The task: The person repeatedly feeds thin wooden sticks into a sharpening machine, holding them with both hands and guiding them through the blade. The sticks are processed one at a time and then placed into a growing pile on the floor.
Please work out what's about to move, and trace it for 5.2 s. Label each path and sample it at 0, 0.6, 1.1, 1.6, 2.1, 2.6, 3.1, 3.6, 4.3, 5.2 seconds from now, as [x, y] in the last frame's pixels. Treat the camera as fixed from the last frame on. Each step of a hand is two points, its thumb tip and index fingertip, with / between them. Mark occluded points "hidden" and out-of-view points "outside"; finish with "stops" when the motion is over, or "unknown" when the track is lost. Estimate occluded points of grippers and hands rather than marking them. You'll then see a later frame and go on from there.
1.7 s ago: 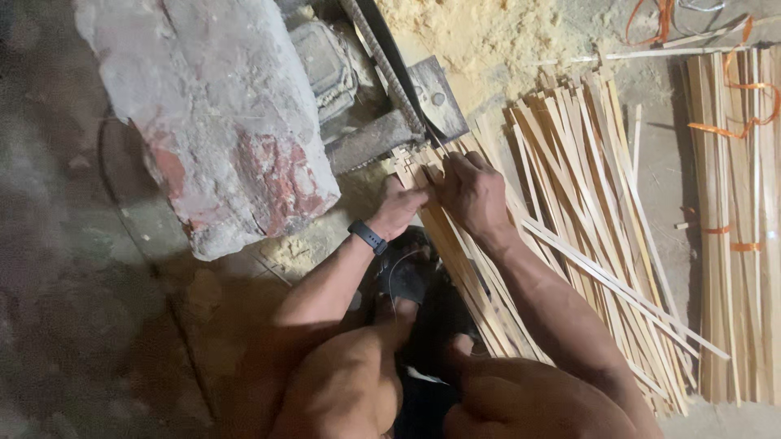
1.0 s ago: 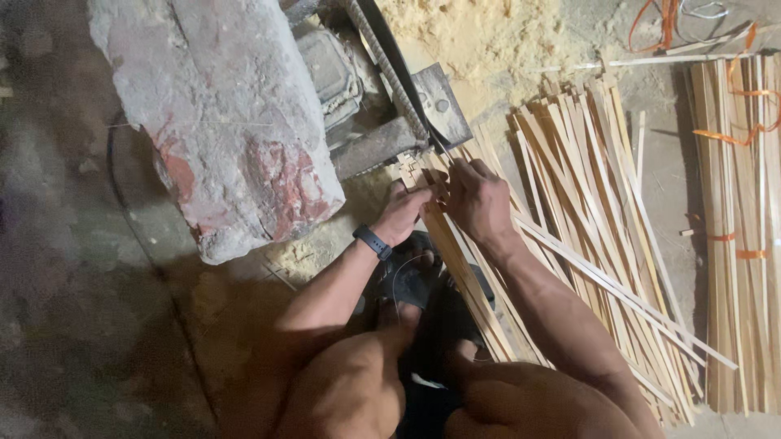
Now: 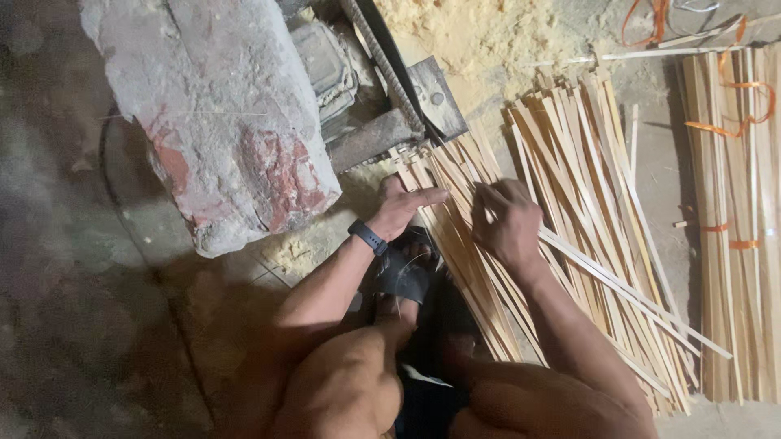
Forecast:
left hand: [437, 196]/[439, 187] [430, 194]/[430, 185] [446, 191]/[447, 185] [404, 178]/[425, 178] [445, 196]/[432, 211] [423, 207]/[429, 186] [434, 199]/[410, 188] [435, 195]/[436, 192] [430, 196]/[431, 188] [428, 197]/[428, 191]
right hand: [478, 194]/[476, 181] [458, 180]/[457, 177] [475, 225]/[474, 209] [448, 180]/[446, 174] [488, 214]/[487, 200] [465, 173]/[457, 166] [464, 193]/[463, 192] [477, 209]/[479, 189] [462, 185]/[460, 182] [438, 179]/[451, 173]

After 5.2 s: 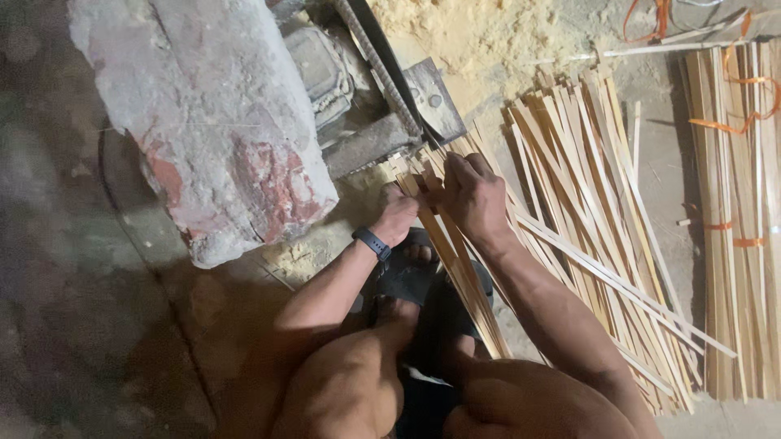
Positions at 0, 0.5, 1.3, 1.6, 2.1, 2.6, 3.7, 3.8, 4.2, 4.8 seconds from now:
thin wooden stick: hidden hidden [506, 247] [497, 230] hidden hidden hidden hidden hidden hidden
left hand: [429, 197]/[428, 190] [440, 192]/[444, 186] [440, 185]/[442, 179] [432, 193]/[433, 183] [441, 194]/[440, 181] [440, 195]/[435, 191] [430, 190]/[431, 186] [427, 191]/[420, 195] [448, 185]/[444, 178] [432, 193]/[437, 181]
right hand: [437, 180]/[451, 173] [471, 201]/[466, 202] [472, 208]/[465, 201] [444, 178]/[448, 182] [463, 230]/[464, 215] [468, 214]/[468, 207] [462, 183]/[461, 177] [445, 176]/[448, 165] [469, 221]/[477, 198] [442, 173]/[449, 172]

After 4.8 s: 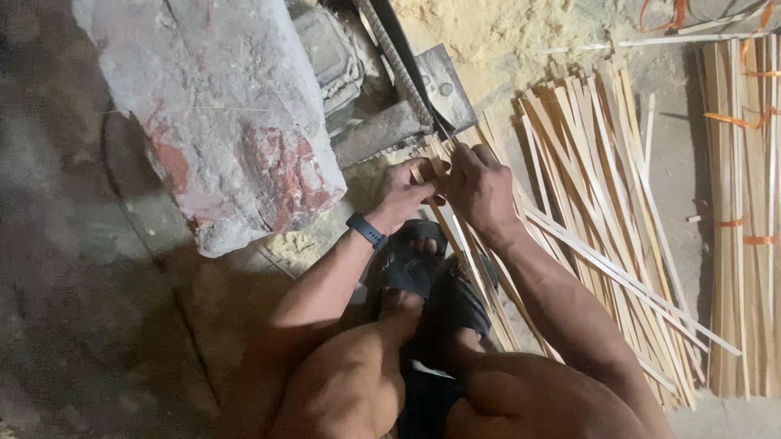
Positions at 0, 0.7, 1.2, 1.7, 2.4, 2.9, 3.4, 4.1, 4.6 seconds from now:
bundle of thin wooden sticks: [467, 254] [478, 286] [468, 267] [460, 262] [467, 259] [467, 258] [475, 245] [483, 265] [480, 248]
left hand: [438, 185]/[443, 173] [449, 213]/[447, 207] [439, 184]/[447, 178] [434, 177]/[434, 175] [445, 165]/[448, 161] [432, 174]/[439, 164] [438, 167]/[446, 163] [454, 167]/[449, 161] [434, 189]/[433, 185]
right hand: [449, 165]/[457, 164] [492, 214]/[485, 214] [478, 228]/[480, 217] [464, 172]/[462, 170] [481, 196]/[477, 182] [461, 169]/[455, 160] [467, 183]/[464, 182] [481, 203]/[479, 192] [466, 173]/[461, 160]

